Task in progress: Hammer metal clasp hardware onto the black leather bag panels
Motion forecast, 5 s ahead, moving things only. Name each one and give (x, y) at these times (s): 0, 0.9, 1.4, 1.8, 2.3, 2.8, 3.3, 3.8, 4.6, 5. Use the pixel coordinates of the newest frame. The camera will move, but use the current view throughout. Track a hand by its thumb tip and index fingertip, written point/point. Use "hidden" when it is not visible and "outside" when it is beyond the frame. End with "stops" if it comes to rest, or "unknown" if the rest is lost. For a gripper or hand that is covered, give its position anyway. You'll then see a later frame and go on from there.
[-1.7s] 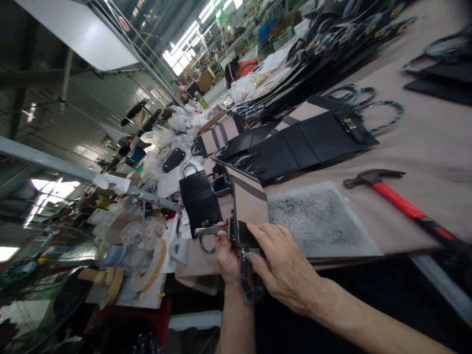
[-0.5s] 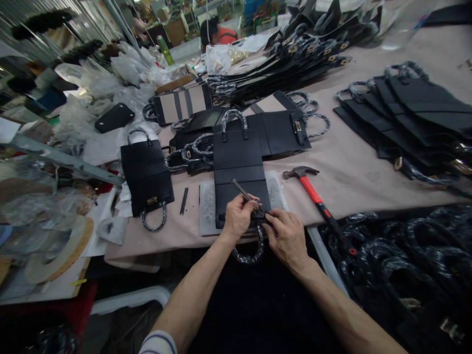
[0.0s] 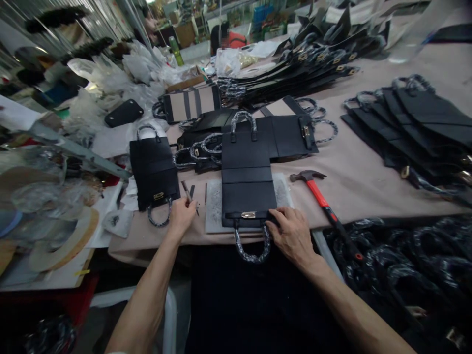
small silver caliper-like gauge: (188, 195) (197, 201) stops
flat dark steel chisel: (191, 194) (191, 194) (191, 194) (191, 194) (191, 194) (191, 194) (191, 194) (191, 197) (231, 190) (241, 197)
left hand: (196, 202)/(195, 206) (242, 217)/(243, 218) (231, 220)/(242, 224) (234, 225)/(245, 221) (234, 225)/(244, 221) (181, 203)/(184, 201) (199, 200)/(197, 201) (192, 203)/(188, 202) (238, 196)/(235, 189) (248, 207)/(245, 203)
right hand: (269, 220)/(269, 212) (278, 208)/(268, 205) (285, 215)/(278, 223) (278, 222)/(270, 217) (271, 224)/(269, 220) (270, 223)/(269, 216) (270, 223)/(269, 216) (269, 222)/(269, 216) stops

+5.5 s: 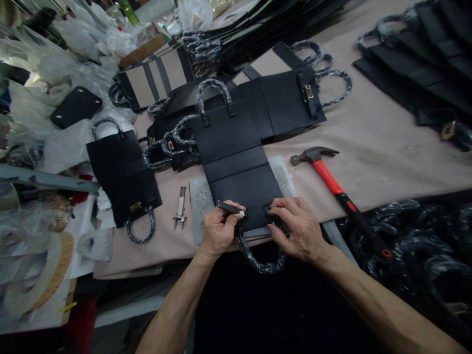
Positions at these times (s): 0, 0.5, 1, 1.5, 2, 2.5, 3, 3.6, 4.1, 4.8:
claw hammer with red and black handle: (340, 196) (340, 196) (340, 196) (344, 202) (338, 207) (341, 209) (340, 210) stops
flat dark steel chisel: (229, 207) (233, 213) (235, 215) (240, 217) (239, 217) (238, 215) (240, 214) (223, 206) (219, 205) (210, 236)
left hand: (240, 212)/(241, 209) (241, 215)/(245, 213) (242, 215)/(246, 213) (245, 218)/(248, 214) (246, 217)/(248, 213) (243, 216)/(246, 212) (245, 216)/(247, 211) (237, 204)/(229, 199) (225, 201)/(219, 198) (217, 225)/(219, 213)
right hand: (271, 223)/(269, 216) (271, 224)/(269, 217) (272, 226)/(267, 217) (338, 200)/(343, 188) (324, 203)/(325, 198) (322, 200)/(327, 198) (321, 199)/(327, 199) (321, 198)/(326, 199) (320, 199)/(324, 199) (319, 202)/(327, 203)

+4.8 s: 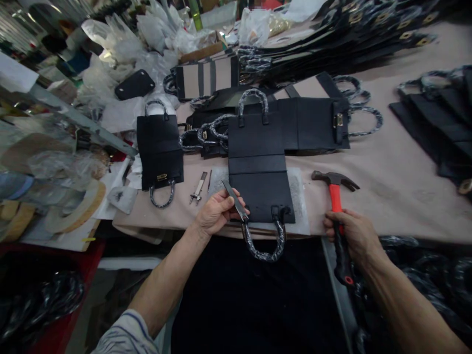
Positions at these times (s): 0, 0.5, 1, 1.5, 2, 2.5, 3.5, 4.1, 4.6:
claw hammer with red and black handle: (339, 222) (338, 222) (337, 221) (338, 222) (337, 223) (348, 213) (336, 215) (319, 225) (296, 201)
flat dark steel chisel: (235, 200) (234, 200) (243, 197) (248, 196) (250, 200) (254, 202) stops
left hand: (237, 199)/(237, 195) (237, 201)/(237, 198) (250, 202)/(249, 199) (252, 202)/(254, 201) (255, 205)/(257, 203) (256, 207)/(259, 205) stops
right hand: (323, 214)/(330, 216) (323, 215)/(329, 216) (324, 213)/(329, 215) (324, 214)/(329, 216) (326, 213)/(330, 216) (338, 196)/(339, 206) (321, 210)/(331, 223) (311, 227)/(317, 236) (273, 206)/(288, 200)

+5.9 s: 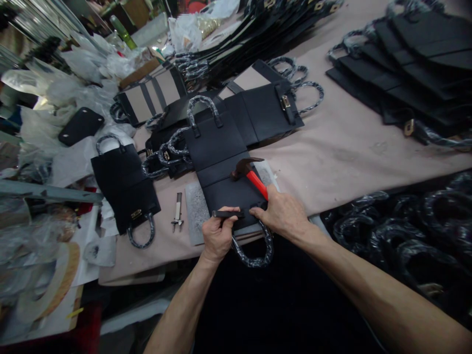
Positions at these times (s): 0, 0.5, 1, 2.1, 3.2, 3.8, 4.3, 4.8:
claw hammer with red and black handle: (268, 198) (269, 198) (308, 210) (280, 196) (267, 195) stops
flat dark steel chisel: (227, 213) (236, 209) (239, 207) (241, 207) (166, 209) hidden hidden hidden
left hand: (234, 215)/(234, 210) (239, 213)/(242, 210) (240, 215)/(243, 211) (241, 216)/(243, 212) (163, 215)/(162, 217) (179, 211)/(174, 210) (185, 211)/(186, 210) unknown
right hand: (253, 208)/(265, 196) (253, 207)/(265, 197) (289, 217)/(304, 224) (268, 200)/(276, 204) (250, 205)/(263, 199) (249, 204)/(262, 196) stops

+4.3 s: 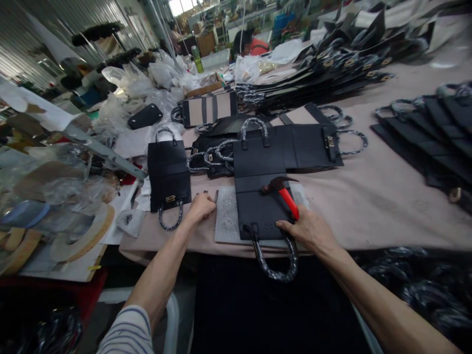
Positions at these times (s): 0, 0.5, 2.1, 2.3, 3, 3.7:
claw hammer with red and black handle: (297, 214) (298, 216) (300, 216) (304, 218) (404, 249) (355, 231)
thin metal hole punch: (215, 199) hidden (263, 221) (266, 219) stops
right hand: (281, 219)/(294, 217) (280, 219)/(294, 215) (281, 220)/(294, 213) (288, 213)/(294, 216) (357, 243)/(351, 252) (341, 234)/(354, 247)

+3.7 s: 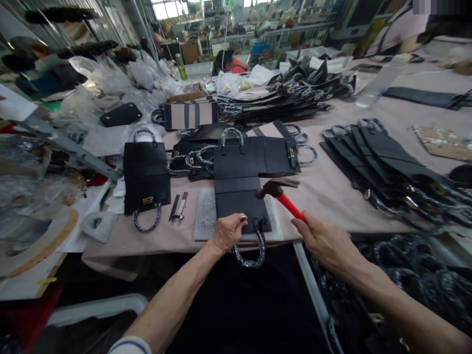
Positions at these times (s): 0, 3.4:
black leather bag panel with handles and striped lining: (237, 184) (420, 151)
thin metal hole punch: (243, 219) (211, 198)
left hand: (244, 221)/(248, 222) (221, 198)/(218, 204)
right hand: (294, 223)/(302, 233) (411, 172)/(422, 168)

